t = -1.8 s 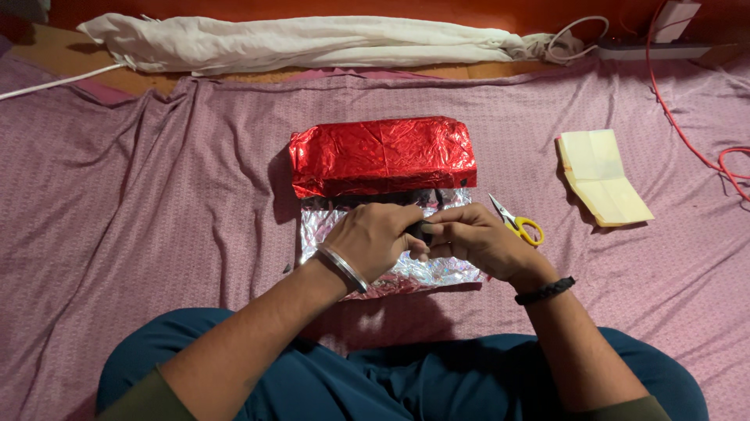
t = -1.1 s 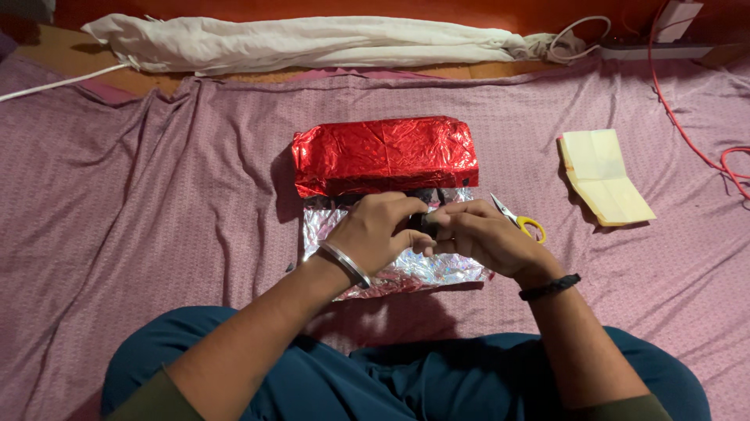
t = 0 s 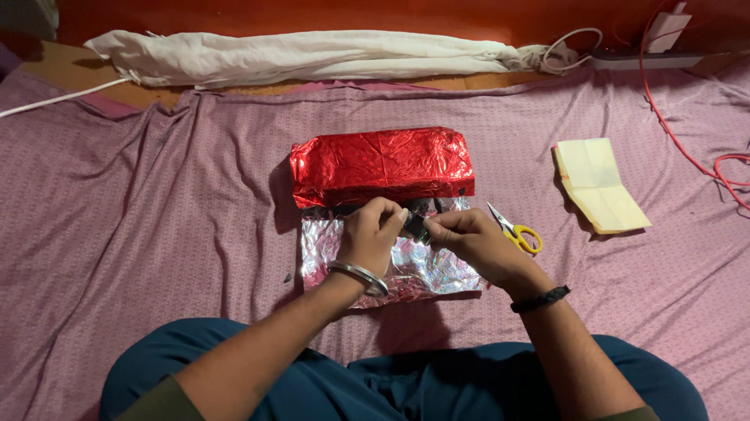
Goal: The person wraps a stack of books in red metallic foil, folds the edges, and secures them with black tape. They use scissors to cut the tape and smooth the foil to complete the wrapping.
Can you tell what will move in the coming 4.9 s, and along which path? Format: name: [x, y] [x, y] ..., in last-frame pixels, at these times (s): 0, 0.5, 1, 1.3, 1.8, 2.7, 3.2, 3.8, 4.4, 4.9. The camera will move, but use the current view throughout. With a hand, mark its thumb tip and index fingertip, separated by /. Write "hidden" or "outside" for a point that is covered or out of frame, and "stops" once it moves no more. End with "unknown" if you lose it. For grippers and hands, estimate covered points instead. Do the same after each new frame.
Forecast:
black tape roll: [416, 226] [422, 258] [421, 260] [425, 242] [425, 248] [423, 249] [425, 242] [423, 241] [417, 237] [416, 232]
yellow-handled scissors: [517, 233] [517, 233] [517, 233] [517, 233] [517, 233] [517, 233] [509, 229] [503, 227] [505, 231] [494, 194]
left hand: [406, 211]/[402, 217] [418, 235]/[415, 230] [420, 227]/[416, 236] [441, 258]/[431, 236] [431, 274]/[428, 228] [428, 271]/[433, 235] [429, 265]/[439, 228] [429, 262]/[437, 226] [425, 258]/[432, 218] [422, 251]/[429, 213]
right hand: [429, 226]/[420, 241] [420, 243]/[416, 237] [423, 244]/[428, 247] [431, 228]/[434, 235] [443, 231]/[438, 234] [446, 222]/[436, 228] [478, 202]/[463, 214] [507, 240]/[517, 240] [510, 239]/[523, 234] [492, 203]/[499, 185]

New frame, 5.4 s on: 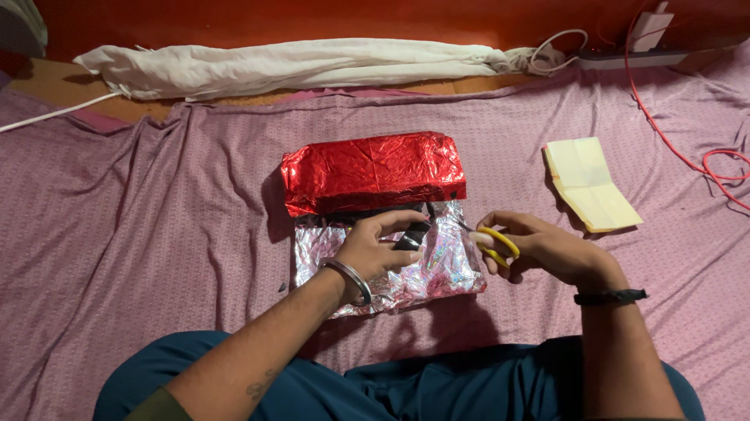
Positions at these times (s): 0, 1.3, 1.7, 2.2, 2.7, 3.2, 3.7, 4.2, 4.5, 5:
yellow-handled scissors: [490, 236] [470, 248] [472, 249] [454, 216] [454, 216] [457, 216] [485, 240] [479, 250] [474, 252] [471, 252]
right hand: [490, 246]/[478, 247] [476, 264]/[461, 254] [482, 271]/[462, 256] [444, 228]/[444, 213] [445, 227]/[442, 207] [454, 222]/[445, 208] [479, 250]/[471, 248] [474, 260]/[468, 255] [470, 264]/[465, 258] [468, 265]/[464, 256]

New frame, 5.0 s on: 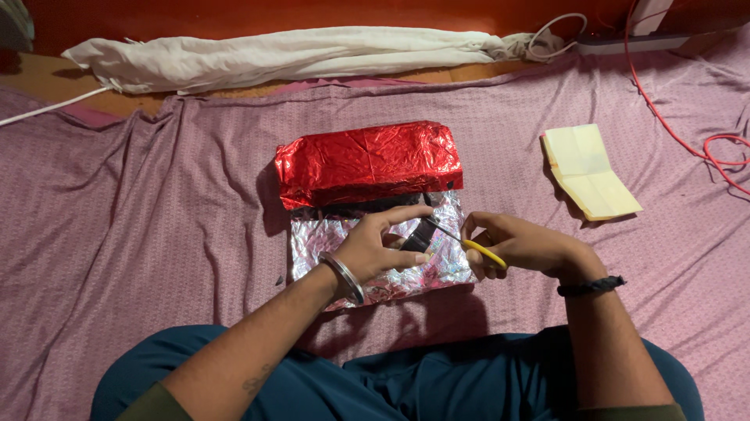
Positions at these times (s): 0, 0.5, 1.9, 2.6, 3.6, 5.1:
yellow-handled scissors: [470, 244] [473, 243] [472, 246] [468, 243] [496, 238] [498, 231]
right hand: [467, 257]/[463, 249] [472, 256]/[467, 247] [460, 257]/[462, 254] [455, 255]/[459, 248] [496, 244]/[500, 227] [442, 222]/[438, 227]

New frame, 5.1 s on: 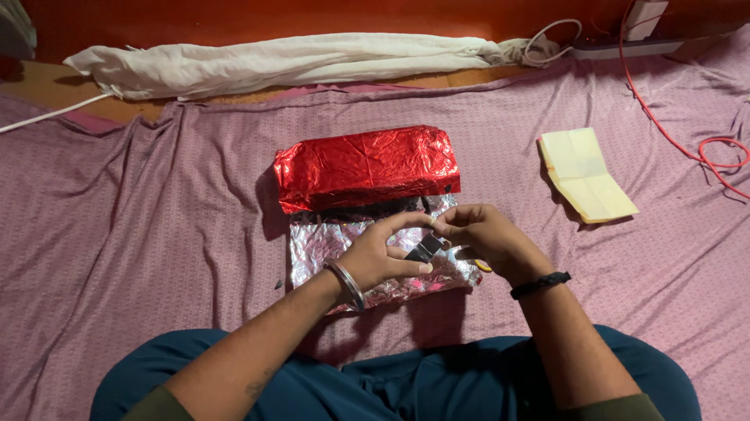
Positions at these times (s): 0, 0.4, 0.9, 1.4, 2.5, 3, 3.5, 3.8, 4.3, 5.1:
black tape roll: [423, 249] [416, 271] [430, 284] stops
small cut piece of black tape: [434, 226] [444, 204] [442, 194] [429, 189] [426, 186] [420, 186] hidden hidden hidden hidden
left hand: [428, 271]/[434, 224] [424, 290]/[415, 259] [409, 244]/[404, 229] [398, 179]/[418, 157] [398, 177]/[415, 162] [400, 179]/[415, 162] [405, 186]/[415, 161] [395, 179]/[419, 166] [392, 186]/[418, 175] [391, 181]/[419, 169]
right hand: [440, 225]/[436, 231] [453, 210]/[455, 215] [448, 196]/[452, 205] [438, 189]/[439, 195] [430, 198]/[434, 198] [425, 192]/[432, 196] [425, 189]/[432, 191] [425, 188]/[431, 190] [425, 187]/[430, 191] [422, 193]/[424, 188]

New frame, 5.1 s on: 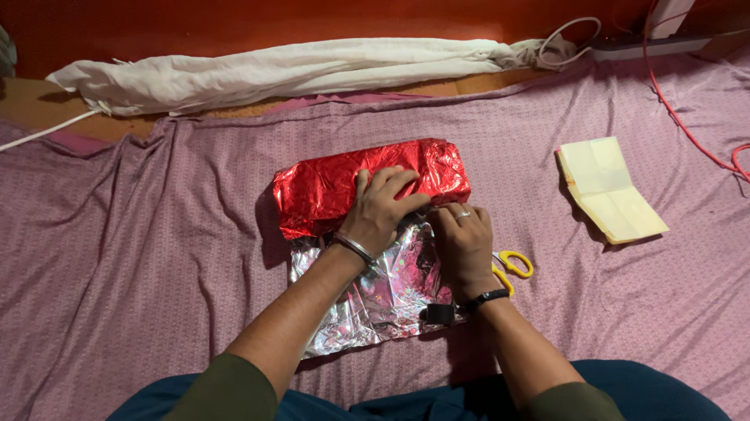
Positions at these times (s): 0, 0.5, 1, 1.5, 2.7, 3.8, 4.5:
left hand: [395, 209]/[425, 195] [396, 204]/[419, 190] [396, 204]/[423, 192] [402, 208]/[427, 196] [404, 215]/[429, 190] [433, 194]/[433, 182] [432, 197]/[431, 179]

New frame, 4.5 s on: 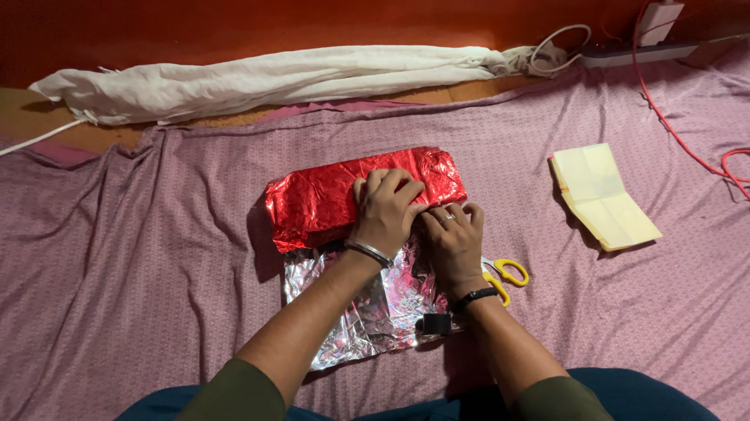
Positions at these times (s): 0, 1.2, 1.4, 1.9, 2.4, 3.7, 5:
black tape roll: [435, 324] [435, 324] [435, 324] [435, 324] [435, 324] [434, 304] [418, 263]
left hand: [425, 206]/[424, 188] [415, 219]/[421, 185] [414, 224]/[420, 184] [387, 247]/[354, 167] [347, 281]/[286, 208] [404, 321]/[406, 307] [406, 281]/[415, 264]
right hand: [422, 226]/[422, 213] [441, 230]/[430, 219] [438, 225]/[435, 218] [433, 242]/[434, 232] [410, 274]/[417, 238] [447, 354]/[432, 306] [430, 308]/[419, 275]

